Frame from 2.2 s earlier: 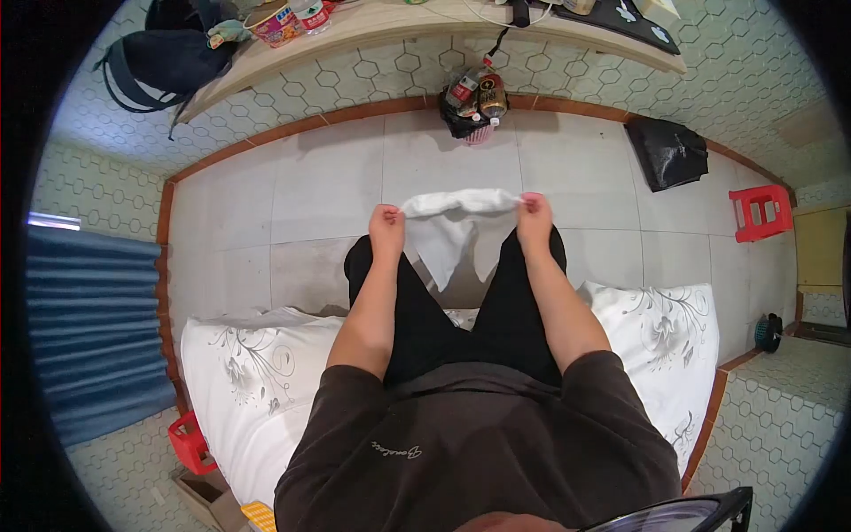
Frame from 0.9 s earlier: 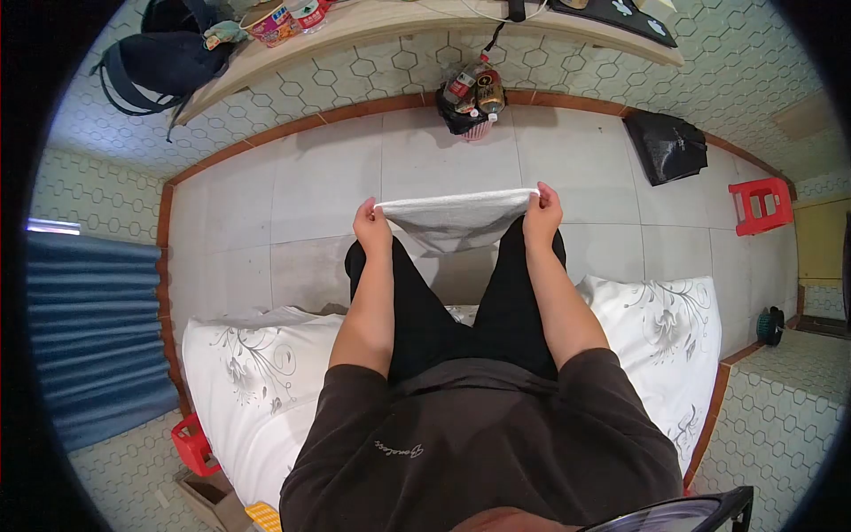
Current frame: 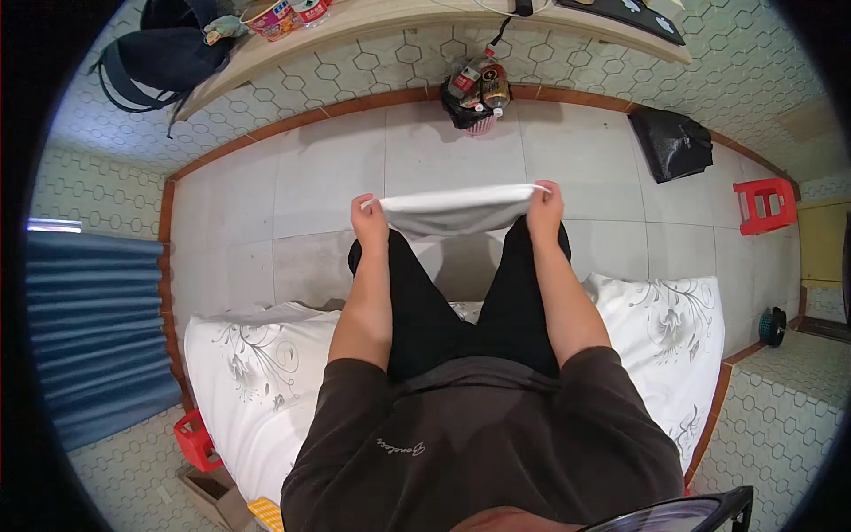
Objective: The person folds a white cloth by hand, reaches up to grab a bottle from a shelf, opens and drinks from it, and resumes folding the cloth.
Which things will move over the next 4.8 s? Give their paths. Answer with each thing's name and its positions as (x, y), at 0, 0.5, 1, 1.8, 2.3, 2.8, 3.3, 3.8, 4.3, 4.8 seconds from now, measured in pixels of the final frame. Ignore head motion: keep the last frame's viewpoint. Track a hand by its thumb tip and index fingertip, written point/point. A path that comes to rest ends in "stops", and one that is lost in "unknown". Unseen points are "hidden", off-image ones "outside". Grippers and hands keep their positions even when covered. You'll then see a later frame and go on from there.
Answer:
white cloth: (456, 209) (457, 214) (459, 210) (465, 206) (469, 205) (452, 220) (449, 228) (429, 224) (431, 217) (462, 231)
left hand: (374, 203)/(375, 199) (384, 205)/(384, 197) (390, 204)/(391, 196) (391, 208)/(390, 198) (402, 212)/(402, 207) (425, 210)/(427, 199) (436, 215)/(438, 202) (374, 202)/(375, 198) (376, 203)/(371, 197) (458, 235)/(457, 237)
right hand: (539, 192)/(538, 185) (536, 192)/(535, 183) (532, 190)/(529, 181) (539, 192)/(540, 181) (534, 193)/(539, 181) (498, 211)/(502, 200) (468, 233)/(471, 220) (484, 230)/(485, 226) (477, 215)/(477, 211) (474, 222)/(470, 213)

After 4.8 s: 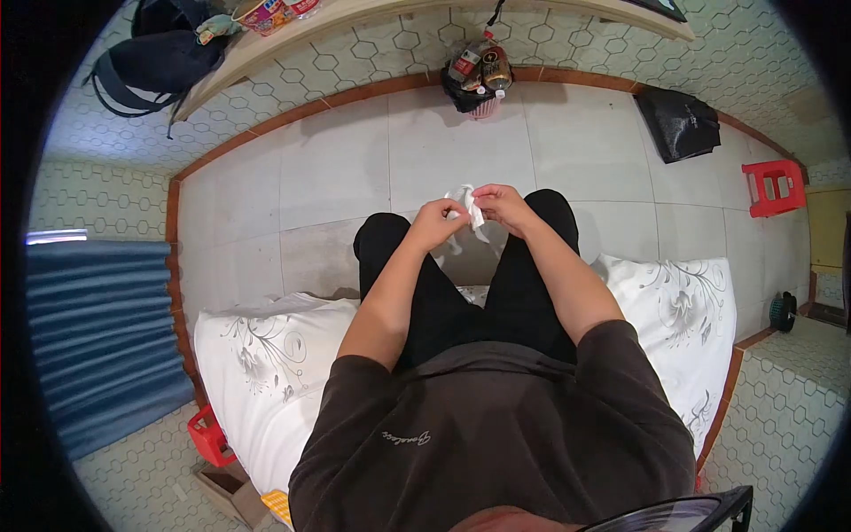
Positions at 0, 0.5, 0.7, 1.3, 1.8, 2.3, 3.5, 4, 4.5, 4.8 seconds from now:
white cloth: (467, 213) (455, 206) (455, 205) (470, 214) (457, 226) (457, 227) (461, 193) stops
left hand: (463, 217)/(461, 219) (458, 210)/(453, 210) (459, 210)/(455, 210) (450, 205)/(447, 207) (460, 210)/(460, 212) (459, 213)/(458, 216) (389, 196)/(386, 186) (392, 193)/(389, 190) (389, 194)/(390, 192) (429, 202)/(435, 193)
right hand: (479, 204)/(474, 195) (469, 213)/(462, 193) (471, 211)/(466, 192) (489, 193)/(492, 185) (469, 207)/(466, 202) (468, 208)/(464, 202) (534, 169)/(536, 167) (546, 165)/(547, 163) (536, 167)/(536, 167) (512, 176)/(513, 173)

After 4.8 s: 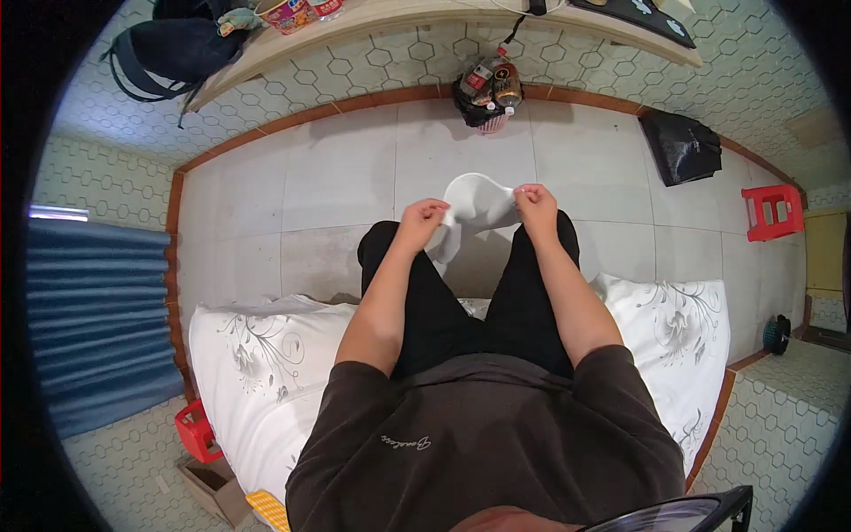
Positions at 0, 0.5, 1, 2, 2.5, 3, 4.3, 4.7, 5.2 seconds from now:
white cloth: (473, 206) (473, 234) (473, 235) (470, 229) (473, 227) (475, 224) (476, 217) (474, 222) (480, 211)
left hand: (437, 213)/(443, 205) (467, 227)/(470, 222) (467, 226)/(464, 226) (434, 211)/(437, 209) (386, 377)/(452, 366) outside/(502, 516) (463, 189)/(464, 179) (450, 244)/(452, 225) (453, 219)/(453, 208)
right hand: (519, 193)/(520, 190) (483, 219)/(478, 211) (480, 222)/(475, 217) (491, 216)/(483, 207) (498, 216)/(491, 207) (499, 209)/(492, 199) (496, 211)/(491, 198) (499, 212)/(494, 199) (512, 202)/(511, 189)

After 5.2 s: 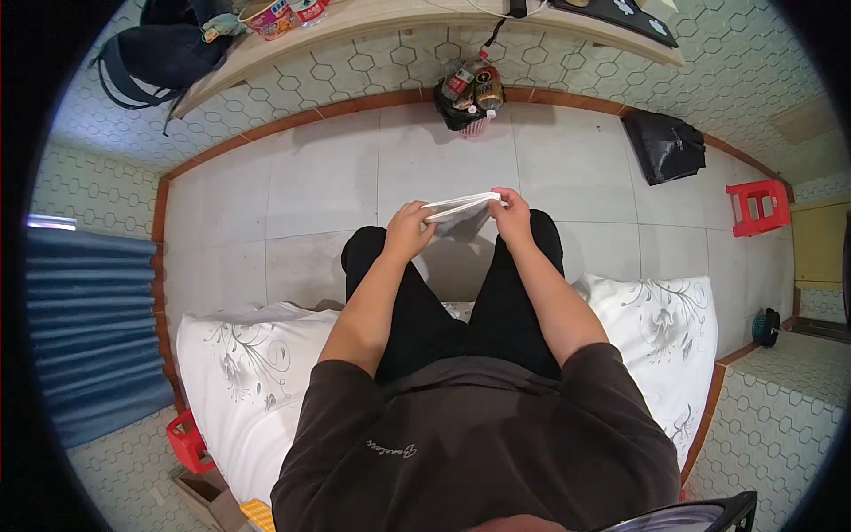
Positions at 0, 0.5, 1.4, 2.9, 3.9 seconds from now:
left hand: (434, 223)/(433, 213) (425, 216)/(424, 209) stops

